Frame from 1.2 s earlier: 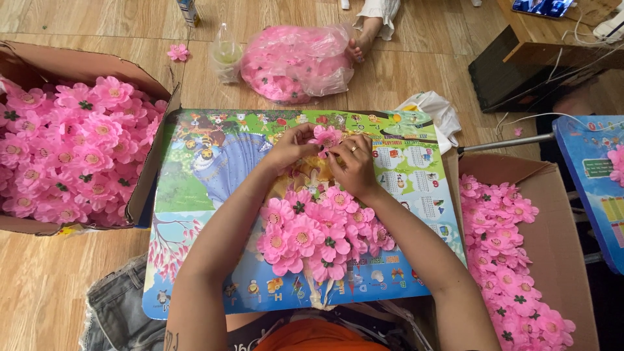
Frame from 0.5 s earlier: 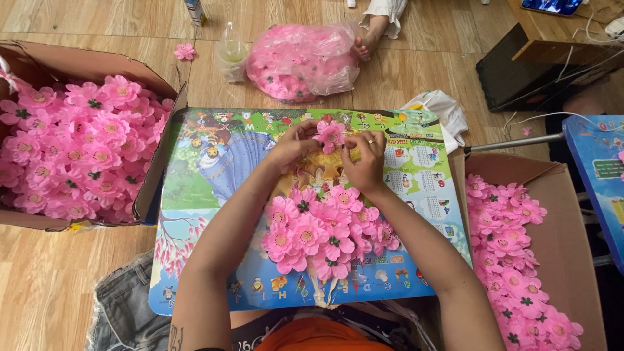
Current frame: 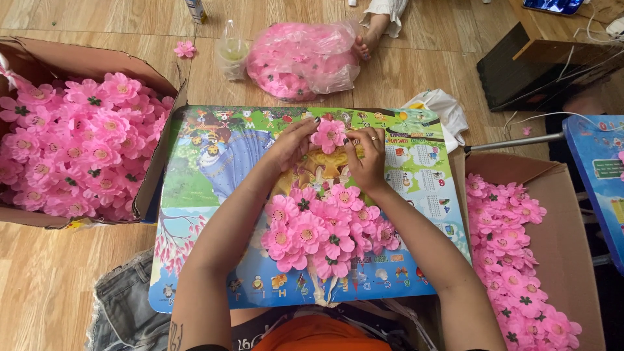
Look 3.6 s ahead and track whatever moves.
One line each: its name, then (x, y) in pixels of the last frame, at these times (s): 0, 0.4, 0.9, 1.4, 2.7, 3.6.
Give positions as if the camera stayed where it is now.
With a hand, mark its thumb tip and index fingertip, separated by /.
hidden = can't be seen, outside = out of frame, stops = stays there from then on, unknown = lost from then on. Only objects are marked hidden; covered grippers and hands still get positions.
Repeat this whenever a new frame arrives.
pink artificial flower: (329, 135) (334, 139) (330, 138) (329, 137) (343, 132) (342, 131)
left hand: (315, 121)/(323, 120) (331, 155)/(333, 132) (315, 123)/(324, 123) (314, 119)/(326, 123) (335, 154)/(335, 149) (338, 149)/(330, 150)
right hand: (348, 139)/(345, 136) (354, 138)/(351, 134) (358, 139)/(352, 135) (338, 147)/(338, 145) (349, 139)/(352, 141) (345, 140)/(348, 144)

